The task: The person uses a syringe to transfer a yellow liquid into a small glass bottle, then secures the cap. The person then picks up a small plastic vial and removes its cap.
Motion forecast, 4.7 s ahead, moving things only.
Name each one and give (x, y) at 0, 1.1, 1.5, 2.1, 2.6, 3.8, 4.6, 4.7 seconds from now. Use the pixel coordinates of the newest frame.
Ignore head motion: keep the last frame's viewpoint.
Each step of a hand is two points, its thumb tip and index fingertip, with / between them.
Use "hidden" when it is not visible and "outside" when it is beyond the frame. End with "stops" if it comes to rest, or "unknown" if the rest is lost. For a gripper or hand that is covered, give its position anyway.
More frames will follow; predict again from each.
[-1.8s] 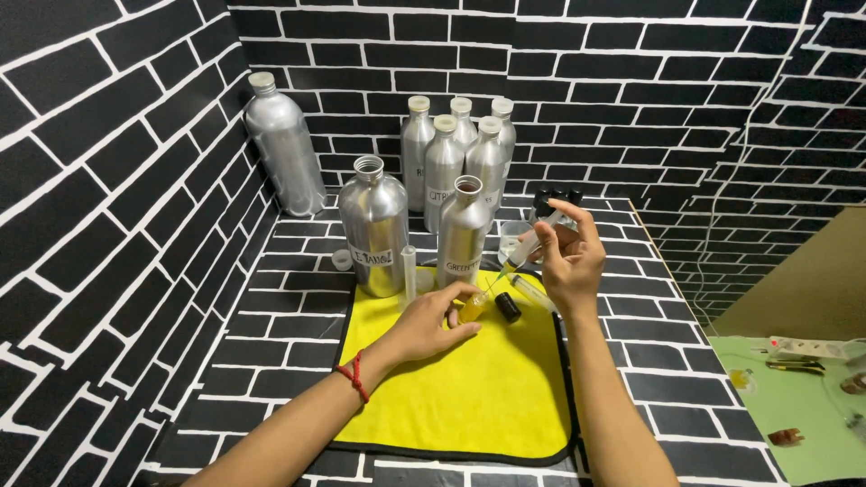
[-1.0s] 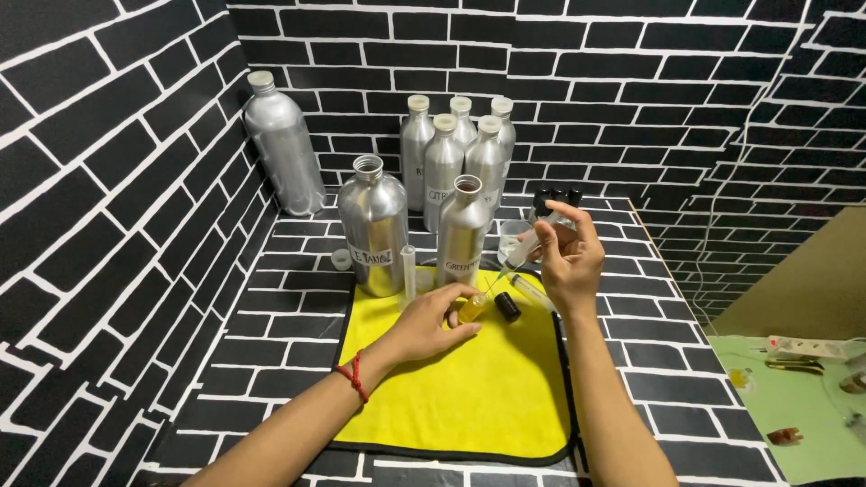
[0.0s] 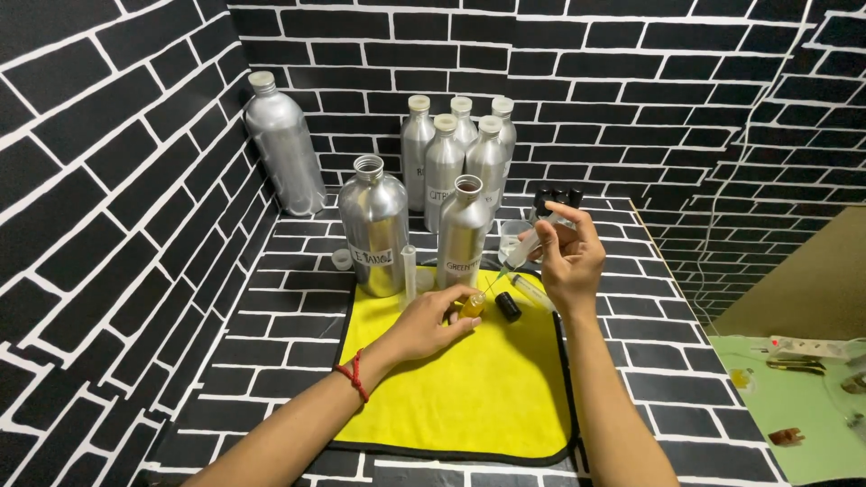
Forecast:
right hand: (542, 221)/(546, 202) (572, 201)/(551, 196) (573, 215)/(554, 201) (585, 224)/(540, 225) (571, 214)/(535, 226) (581, 217)/(535, 196) (585, 219)/(544, 190) (578, 218)/(532, 199)

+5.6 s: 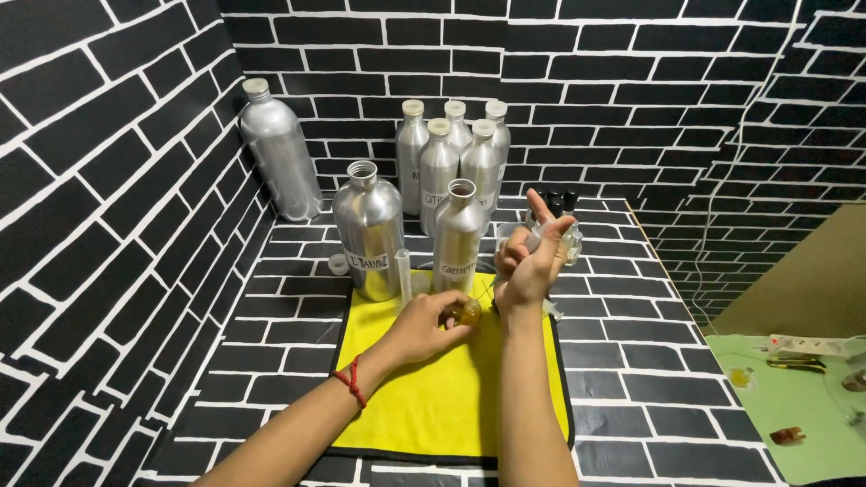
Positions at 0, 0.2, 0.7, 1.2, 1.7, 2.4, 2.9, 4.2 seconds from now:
right hand: (571, 219)/(526, 196) (568, 221)/(522, 204) (572, 220)/(526, 197) (570, 223)/(523, 211) (577, 222)/(532, 197) (575, 221)/(530, 202) (575, 223)/(530, 211) (520, 223)/(535, 192)

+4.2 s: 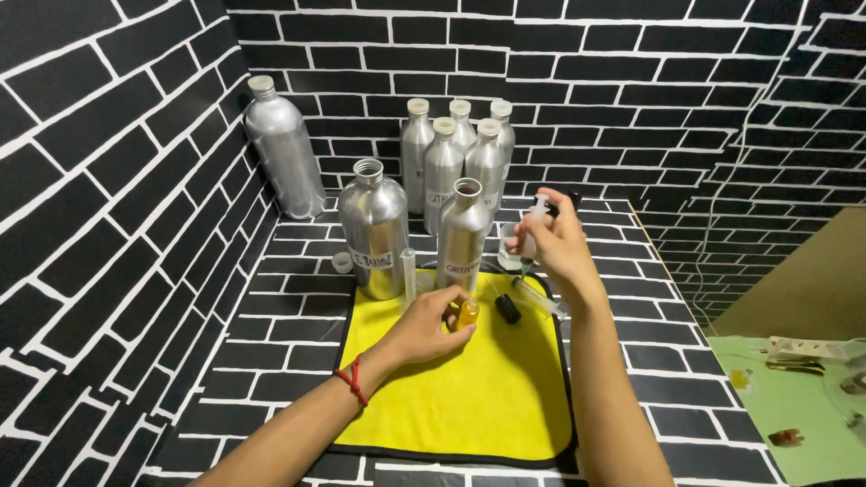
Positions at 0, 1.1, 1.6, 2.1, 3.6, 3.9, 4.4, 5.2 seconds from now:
plastic syringe with needle: (532, 237) (497, 290) (492, 305) stops
black bottle cap: (507, 308) (507, 308) (507, 308) (507, 308) (507, 308) (507, 308) (509, 310) (518, 284)
right hand: (524, 223)/(539, 193) (483, 278)/(495, 260) (491, 281)/(493, 265) (510, 286)/(504, 273) (508, 287)/(504, 280) (513, 289)/(508, 282) (513, 301)/(512, 292) (516, 298)/(512, 276)

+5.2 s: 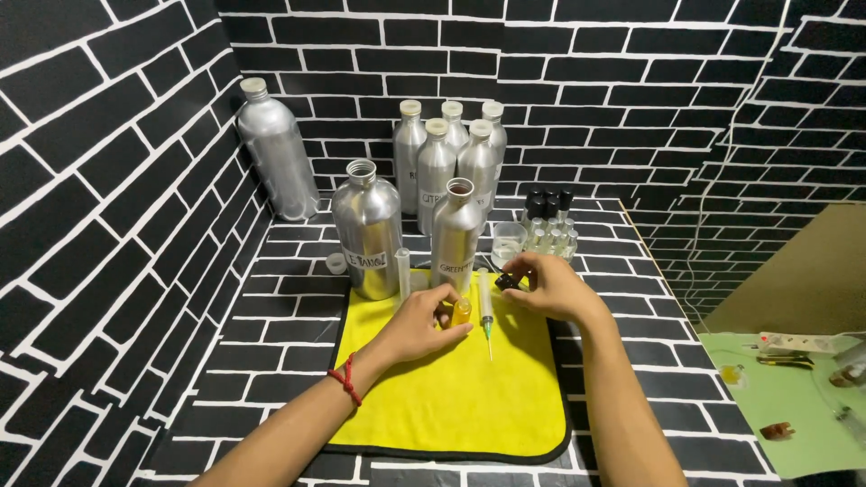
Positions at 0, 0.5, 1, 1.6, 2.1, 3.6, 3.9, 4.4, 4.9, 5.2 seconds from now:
black bottle cap: (509, 280) (508, 284) (518, 285) (512, 283) (486, 286) (484, 294) stops
left hand: (468, 331)/(458, 317) (467, 332)/(459, 315) (468, 332)/(461, 315) (470, 328)/(467, 309) (470, 327)/(471, 311) (474, 320)/(471, 303) stops
right hand: (509, 297)/(505, 275) (508, 298)/(496, 274) (513, 296)/(500, 281) (500, 292)/(495, 269) (485, 283)/(474, 269) (483, 281)/(500, 295) (485, 272)/(507, 301) (484, 275)/(512, 303) (482, 291)/(504, 304) (483, 280)/(499, 299)

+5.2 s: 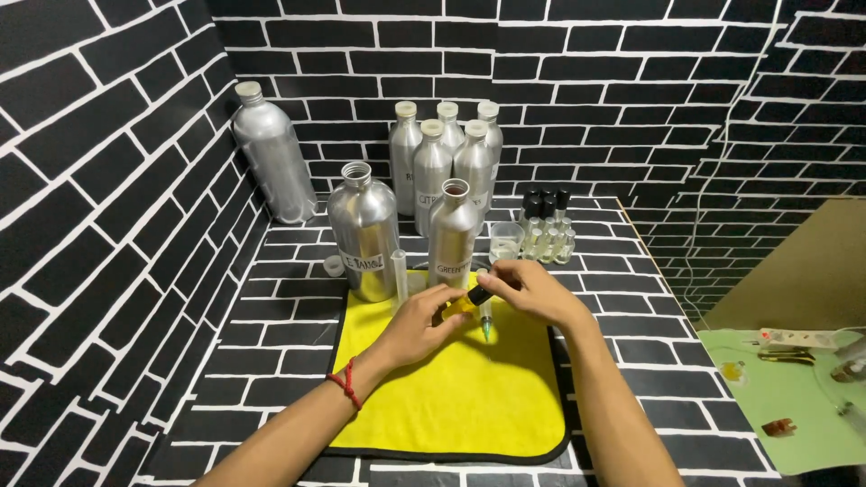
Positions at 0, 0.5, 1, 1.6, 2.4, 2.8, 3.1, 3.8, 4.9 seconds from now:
black bottle cap: (480, 294) (480, 298) (476, 301) (481, 298) (488, 295) (505, 277) (506, 276) (504, 280) (500, 281)
left hand: (467, 316)/(471, 297) (470, 313)/(475, 300) (468, 315)/(472, 298) (469, 314)/(475, 300) (475, 318)/(472, 300) (475, 326)/(463, 309) (460, 304)/(459, 292) (470, 303)/(477, 306) (451, 277)/(467, 296)
right hand: (479, 280)/(496, 300) (473, 291)/(493, 305) (473, 290)/(501, 312) (474, 290)/(501, 304) (477, 277)/(513, 304) (501, 261)/(525, 292) (501, 260)/(520, 291) (498, 270)/(517, 296) (497, 291)/(504, 279)

